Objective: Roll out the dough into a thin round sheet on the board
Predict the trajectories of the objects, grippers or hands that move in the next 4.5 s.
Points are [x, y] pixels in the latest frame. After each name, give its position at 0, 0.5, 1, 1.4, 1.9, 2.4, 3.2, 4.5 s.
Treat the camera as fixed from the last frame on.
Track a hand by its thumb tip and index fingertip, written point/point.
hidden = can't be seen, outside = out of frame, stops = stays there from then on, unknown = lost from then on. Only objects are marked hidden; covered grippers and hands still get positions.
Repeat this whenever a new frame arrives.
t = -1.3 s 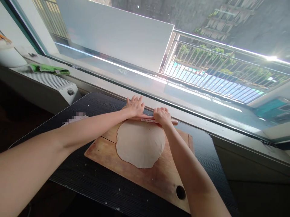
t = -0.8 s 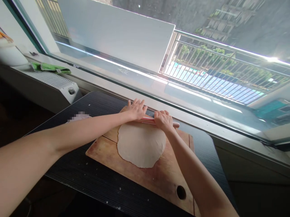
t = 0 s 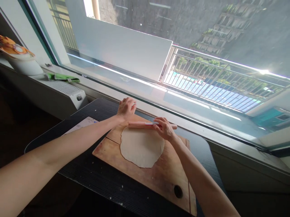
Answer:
wooden rolling pin: [150, 125] [174, 129] [168, 145] [155, 143] [156, 147] [146, 138] [144, 139] [147, 130]
round sheet of dough: [142, 145] [142, 143] [138, 144] [135, 146] [131, 152] stops
left hand: [135, 104]/[136, 104] [134, 126]/[129, 124] [127, 133]/[126, 131] [124, 140]/[122, 122] [138, 147]/[141, 137] [127, 118]/[127, 120] [137, 124]/[139, 116] [141, 116]/[140, 112]
right hand: [156, 126]/[153, 123] [172, 137]/[171, 134] [163, 150]/[163, 149] [153, 155]/[154, 149] [153, 152]/[155, 151] [147, 143]/[149, 140] [147, 129]/[148, 126] [153, 120]/[153, 119]

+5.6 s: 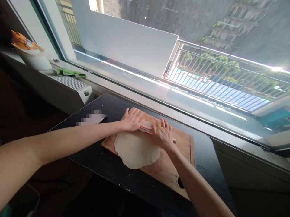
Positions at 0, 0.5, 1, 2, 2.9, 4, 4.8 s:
wooden rolling pin: [150, 131] [149, 129] [145, 131] [153, 133] [153, 132] [152, 132] [154, 124]
left hand: [144, 118]/[143, 111] [144, 117]/[143, 110] [122, 120]/[125, 118] [119, 135]/[117, 125] [118, 135]/[117, 124] [115, 133]/[117, 124] [115, 132]/[116, 124]
right hand: [153, 123]/[156, 118] [154, 123]/[157, 117] [149, 124]/[148, 126] [146, 120]/[147, 119] [144, 119]/[145, 117] [141, 118]/[143, 115] [149, 115]/[150, 119]

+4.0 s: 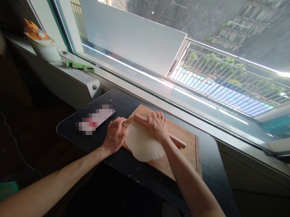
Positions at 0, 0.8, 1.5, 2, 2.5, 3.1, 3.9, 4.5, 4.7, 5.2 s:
wooden rolling pin: [159, 130] [161, 123] [167, 127] hidden hidden [166, 127] [160, 118] [160, 118] [161, 118] [155, 142]
left hand: [125, 129]/[126, 120] [125, 128]/[126, 120] [124, 127]/[126, 120] [124, 128]/[126, 120] [124, 128]/[126, 120] [124, 128]/[126, 120] [124, 127]/[126, 120] [124, 127]/[125, 120] [125, 128]/[126, 120] [131, 130]/[133, 125]
right hand: [149, 116]/[150, 113] [156, 113]/[157, 117] [161, 110]/[161, 113] unknown

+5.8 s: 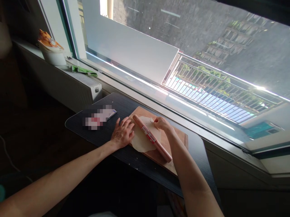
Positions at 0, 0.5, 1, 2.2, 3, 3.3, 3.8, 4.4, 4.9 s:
right hand: [153, 124]/[154, 124] [155, 123]/[154, 124] [158, 123]/[156, 124] [157, 123]/[156, 125] [159, 122]/[158, 123] [157, 124]/[158, 126] [160, 126]/[160, 127] [159, 125]/[160, 127] [159, 122]/[157, 124]

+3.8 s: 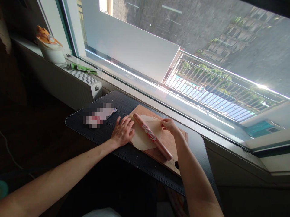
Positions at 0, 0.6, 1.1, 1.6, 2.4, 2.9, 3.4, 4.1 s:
wooden rolling pin: [151, 135] [151, 135] [151, 135] [151, 135] [159, 125] [160, 120] [161, 121] [163, 121]
right hand: [161, 124]/[160, 125] [160, 123]/[160, 126] [160, 120]/[158, 123] [162, 124]/[157, 120] [154, 115]/[155, 113] [159, 110]/[159, 108] unknown

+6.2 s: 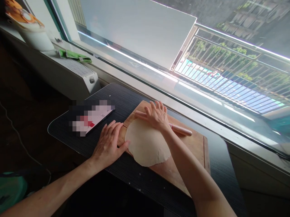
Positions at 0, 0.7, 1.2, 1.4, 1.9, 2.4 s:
wooden rolling pin: [163, 124] [162, 122] [162, 125] [163, 117] [163, 118] [179, 121]
left hand: [127, 140]/[123, 124] [127, 140]/[123, 124] [128, 140]/[123, 124] [127, 140]/[123, 124] [127, 140]/[123, 124] [127, 133]/[124, 121]
right hand: [146, 105]/[149, 101] [145, 104]/[148, 99] [143, 104]/[146, 98] [151, 98]/[154, 95] [157, 97]/[158, 96] [174, 114]/[173, 112]

